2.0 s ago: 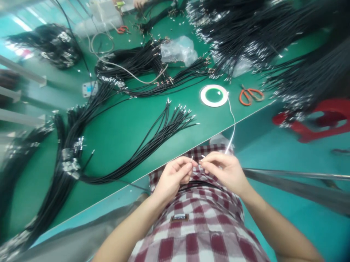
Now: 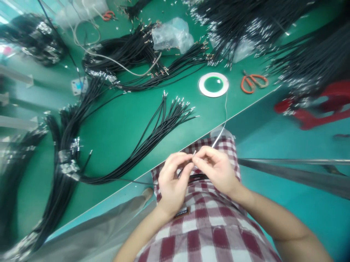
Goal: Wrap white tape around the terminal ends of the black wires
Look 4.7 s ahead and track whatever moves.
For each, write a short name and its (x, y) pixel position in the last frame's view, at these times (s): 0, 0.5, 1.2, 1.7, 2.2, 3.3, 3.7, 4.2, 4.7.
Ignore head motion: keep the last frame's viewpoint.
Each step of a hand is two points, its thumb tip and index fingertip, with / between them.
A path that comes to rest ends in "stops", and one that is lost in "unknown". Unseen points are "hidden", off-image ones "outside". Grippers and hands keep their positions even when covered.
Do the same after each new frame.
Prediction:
white tape strip from roll: (223, 128) (228, 129) (227, 130) (227, 129) (229, 130) (225, 130) (224, 129) (225, 128) (245, 111)
left hand: (192, 164)/(193, 157) (187, 158)/(185, 155) (189, 157)/(189, 156) (191, 160)/(185, 160) (188, 159)/(186, 161) (190, 167)/(185, 175) (192, 174)/(181, 181) (192, 168)/(196, 174) (222, 179)/(216, 165)
right hand: (192, 157)/(195, 164) (192, 157)/(191, 163) (191, 153)/(191, 160) (191, 157)/(190, 160) (191, 157)/(189, 159) (189, 163)/(188, 168) (189, 168)/(190, 171) (198, 148)/(199, 148) (235, 125)/(235, 124)

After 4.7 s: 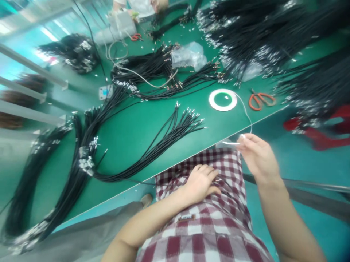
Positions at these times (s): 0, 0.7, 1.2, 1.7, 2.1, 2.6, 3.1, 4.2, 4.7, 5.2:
white tape strip from roll: (252, 128) (257, 129) (250, 137) (244, 140) (242, 142) (233, 142) (236, 144) (231, 144) stops
black wire with metal terminal: hidden (152, 167) (138, 198) (142, 196) (144, 196) (146, 194) stops
left hand: (226, 191)/(221, 177) (203, 153)/(207, 140) (203, 163)/(202, 171) (211, 175)/(212, 174) (209, 180)/(205, 183) (201, 168)/(200, 159) (201, 171)/(201, 169) (196, 170)/(197, 165) (196, 170)/(198, 164) (194, 176)/(201, 170)
right hand: (242, 140)/(241, 139) (234, 143)/(233, 142) (218, 161)/(216, 161) (215, 172)/(210, 173) (216, 182)/(215, 187) (205, 175)/(201, 177) (204, 168)/(201, 171) (199, 168)/(198, 172) stops

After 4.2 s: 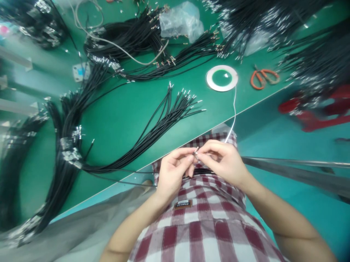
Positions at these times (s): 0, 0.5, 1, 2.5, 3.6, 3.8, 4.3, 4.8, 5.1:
white tape strip from roll: (234, 125) (233, 125) (230, 125) (227, 125) (226, 124) (226, 124) (227, 121) (226, 119) (232, 116)
left hand: (195, 156)/(196, 150) (195, 156)/(196, 149) (192, 161)/(201, 155) (186, 154)/(186, 151) (190, 154)/(187, 157) (187, 153)/(187, 157) (185, 152)/(185, 165) (189, 158)/(186, 168) (192, 158)/(196, 165)
right hand: (198, 153)/(197, 158) (197, 152)/(197, 156) (197, 152)/(199, 157) (191, 152)/(193, 161) (191, 151)/(190, 156) (190, 152)/(190, 156) (187, 152)/(187, 157) (190, 156)/(190, 159) (202, 142)/(202, 143)

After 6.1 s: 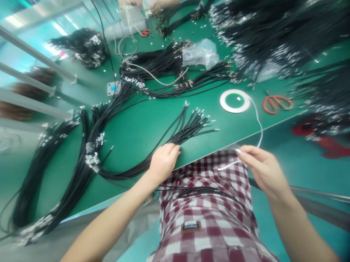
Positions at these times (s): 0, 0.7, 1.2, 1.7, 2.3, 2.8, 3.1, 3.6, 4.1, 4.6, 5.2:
white tape strip from roll: (261, 136) (270, 139) (271, 148) (260, 154) (252, 151) (247, 150) (246, 148) (247, 147) (246, 146) (244, 146) (243, 147)
black wire with metal terminal: (156, 163) (163, 171) (180, 174) (170, 182) (155, 193) stops
left hand: (178, 150)/(177, 150) (225, 164)/(226, 152) (213, 171)/(206, 179) (227, 190)/(223, 183) (218, 183)/(215, 188) (219, 174)/(215, 174) (213, 174)/(214, 168) (212, 173)/(211, 162) (208, 172)/(211, 175) (208, 174)/(206, 168) (206, 175)/(207, 170)
right hand: (238, 153)/(238, 152) (254, 156)/(253, 157) (232, 166)/(230, 171) (225, 184)/(222, 186) (230, 191)/(225, 195) (219, 180)/(215, 182) (218, 174)/(212, 174) (219, 170)/(215, 171) (218, 171)/(214, 174) (212, 174)/(209, 178) (210, 172)/(209, 180)

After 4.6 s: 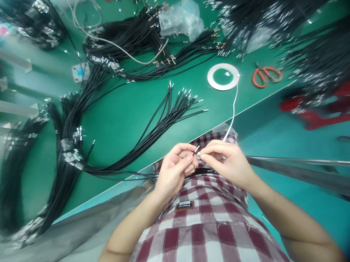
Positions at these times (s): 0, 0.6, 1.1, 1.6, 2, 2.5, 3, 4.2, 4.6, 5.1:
white tape strip from roll: (232, 122) (232, 122) (230, 121) (234, 122) (229, 119) (222, 117) (218, 116) (225, 121) (220, 120) (220, 124)
left hand: (196, 154)/(195, 149) (196, 156)/(196, 150) (196, 158)/(200, 151) (192, 154)/(194, 151) (190, 152)/(190, 150) (188, 152)/(189, 148) (193, 155)/(189, 147) (189, 155)/(188, 164) (193, 162)/(186, 168) (194, 167)/(189, 176)
right hand: (201, 154)/(198, 158) (199, 152)/(198, 160) (200, 150)/(201, 156) (198, 152)/(195, 156) (195, 153)/(196, 161) (195, 149)/(196, 158) (195, 148)/(196, 156) (191, 152)/(188, 156) (192, 156)/(191, 160) (195, 166)/(197, 167)

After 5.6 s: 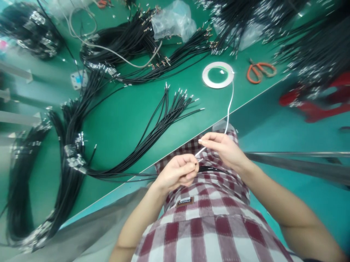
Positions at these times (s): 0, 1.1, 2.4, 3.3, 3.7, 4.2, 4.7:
white tape strip from roll: (227, 122) (231, 120) (230, 118) (245, 110) (243, 113) (241, 116) (238, 116)
left hand: (196, 165)/(197, 167) (204, 159)/(206, 166) (203, 160)/(209, 165) (212, 159)/(212, 158) (205, 158)/(203, 156) (208, 158)/(208, 141) (198, 152)/(201, 154)
right hand: (200, 142)/(201, 143) (201, 150)/(199, 152) (202, 150)/(201, 153) (217, 139)/(215, 140) (219, 137)/(217, 139) (218, 152)/(214, 147) (214, 156)/(212, 160)

